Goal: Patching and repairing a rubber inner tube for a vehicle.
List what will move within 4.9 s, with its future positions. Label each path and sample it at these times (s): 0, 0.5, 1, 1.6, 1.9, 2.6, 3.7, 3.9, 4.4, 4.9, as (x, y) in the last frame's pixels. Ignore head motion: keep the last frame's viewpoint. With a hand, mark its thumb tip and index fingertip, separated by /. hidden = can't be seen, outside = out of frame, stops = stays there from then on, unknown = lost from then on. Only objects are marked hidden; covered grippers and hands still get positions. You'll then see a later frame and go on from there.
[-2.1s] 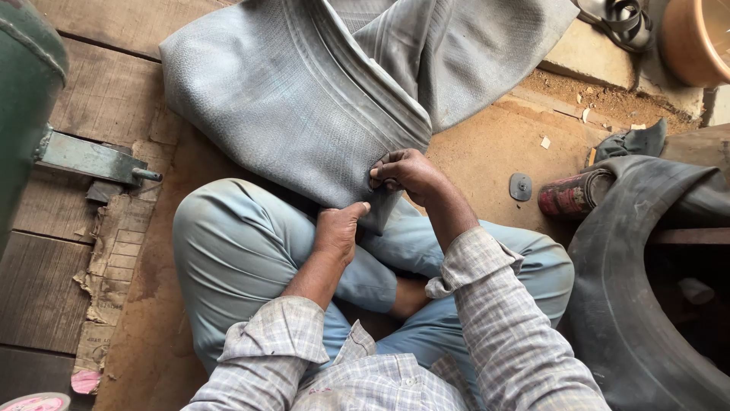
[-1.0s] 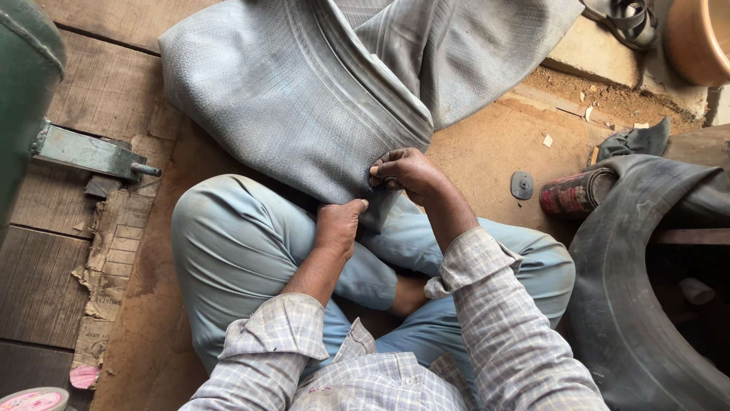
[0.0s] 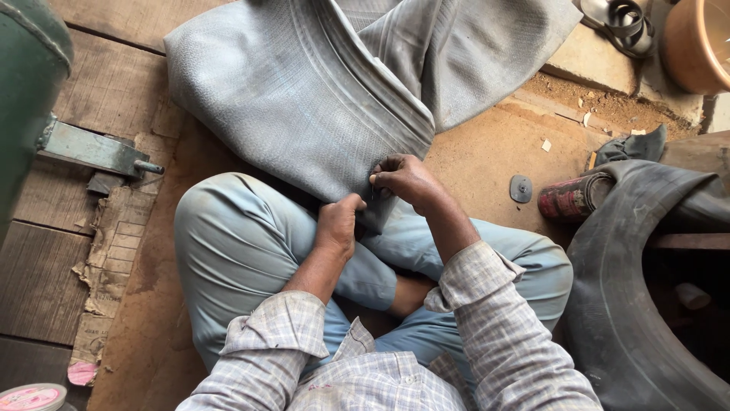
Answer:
left hand: (361, 201)/(365, 205) (352, 193)/(360, 197) (351, 196)/(356, 204) (365, 188)/(365, 190) (364, 189)/(363, 188) (367, 189)/(368, 192) stops
right hand: (371, 179)/(373, 177) (384, 182)/(390, 179) (369, 203)/(376, 205) (374, 221)/(378, 221) (369, 234)/(376, 234) (401, 182)/(399, 181) (386, 205)/(380, 207) (384, 207)/(378, 210) stops

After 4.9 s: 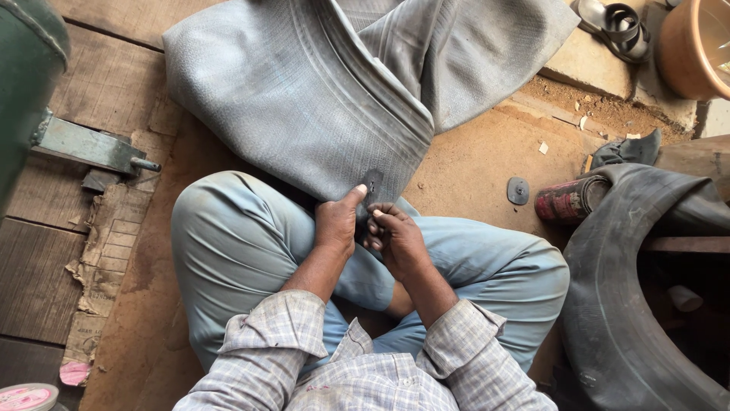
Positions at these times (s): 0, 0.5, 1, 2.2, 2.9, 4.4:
left hand: (362, 187)/(365, 192) (351, 178)/(359, 190) (350, 179)/(358, 196) (349, 178)/(356, 187) (362, 188)/(365, 189) (361, 190)/(365, 192)
right hand: (377, 211)/(372, 210) (395, 200)/(390, 195) (399, 196)/(391, 191) (378, 195)/(377, 194) stops

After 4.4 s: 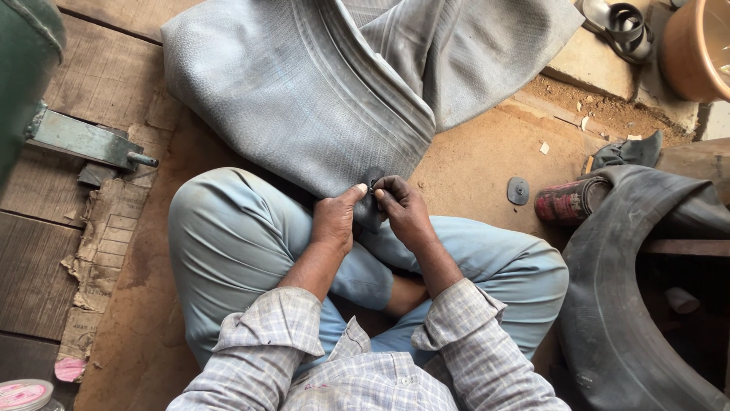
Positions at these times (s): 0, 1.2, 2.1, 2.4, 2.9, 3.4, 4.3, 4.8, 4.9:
sewing needle with thread: (373, 188) (379, 190) (381, 196) (388, 195) (377, 190) (374, 185) hidden hidden hidden
right hand: (377, 191)/(375, 190) (392, 190)/(389, 187) (396, 195)/(395, 189) (385, 195)/(389, 190) (381, 199)/(385, 196) (377, 180)/(378, 177) (356, 155)/(357, 155) (351, 140)/(352, 141) (352, 147)/(347, 147)

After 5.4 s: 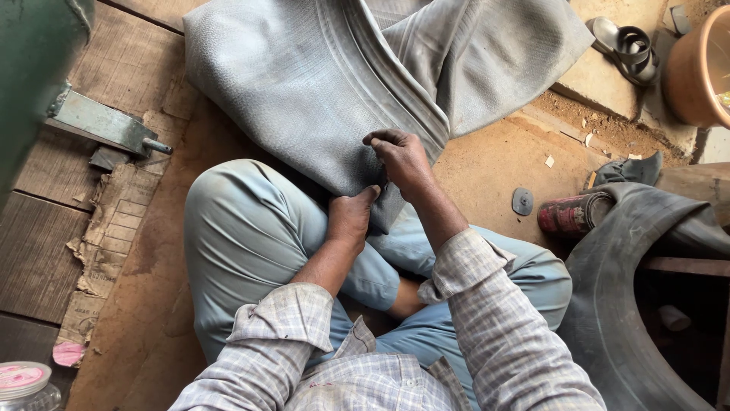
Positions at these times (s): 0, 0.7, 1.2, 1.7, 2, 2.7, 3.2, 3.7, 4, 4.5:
right hand: (373, 142)/(365, 140) (381, 132)/(375, 132) (383, 133)/(376, 131) (411, 185)/(402, 179) (402, 211)/(394, 208) (431, 182)/(424, 172) (417, 190)/(409, 180) (393, 202)/(396, 198) (393, 201)/(396, 198) (389, 198)/(394, 195)

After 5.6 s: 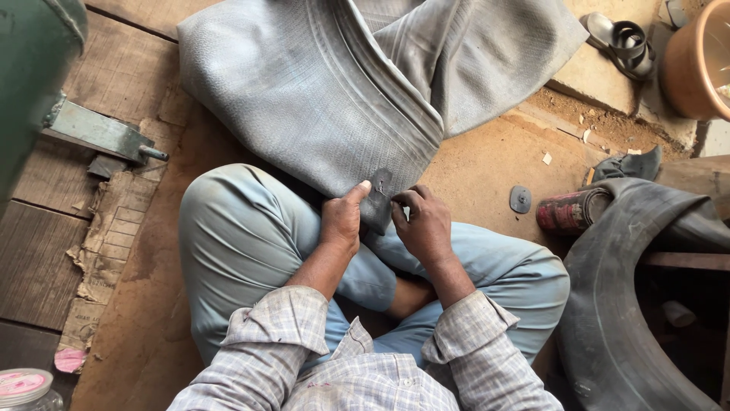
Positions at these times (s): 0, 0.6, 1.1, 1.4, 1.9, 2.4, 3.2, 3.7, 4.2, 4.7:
sewing needle with thread: (387, 198) (384, 190) hidden hidden hidden (382, 191) hidden hidden (383, 177) (381, 183)
left hand: (367, 184)/(367, 184) (351, 175)/(357, 180) (350, 175)/(359, 179) (351, 173)/(363, 178) (350, 174)/(356, 179) (350, 175)/(357, 177) (351, 175)/(355, 180) (368, 186)/(373, 187) (374, 195)/(374, 204) (374, 195)/(374, 198)
right hand: (392, 204)/(396, 200) (381, 195)/(384, 183) (396, 173)/(393, 174) (406, 184)/(402, 186) (396, 191)/(394, 186) (391, 198)/(389, 191) (386, 197)/(389, 181) (393, 172)/(391, 169) (385, 143)/(381, 145) (369, 128)/(368, 132)

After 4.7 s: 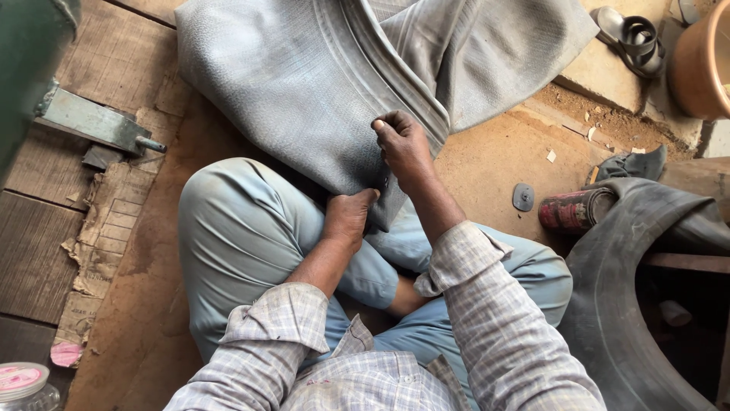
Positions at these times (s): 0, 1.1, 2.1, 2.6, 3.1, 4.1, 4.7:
large grey rubber inner tube: (363, 85) (367, 85) (366, 86) (366, 84) (367, 85) (383, 82) (382, 81)
left hand: (378, 191)/(378, 195) (363, 175)/(364, 181) (364, 175)/(364, 180) (363, 176)/(366, 181) (365, 175)/(365, 180) (350, 170)/(361, 171) (351, 175)/(364, 179)
right hand: (375, 122)/(374, 127) (394, 200)/(395, 194) (394, 200)/(392, 194) (392, 199)/(392, 194) (392, 199)/(393, 193) (379, 200)/(379, 193) (409, 179)/(398, 184)

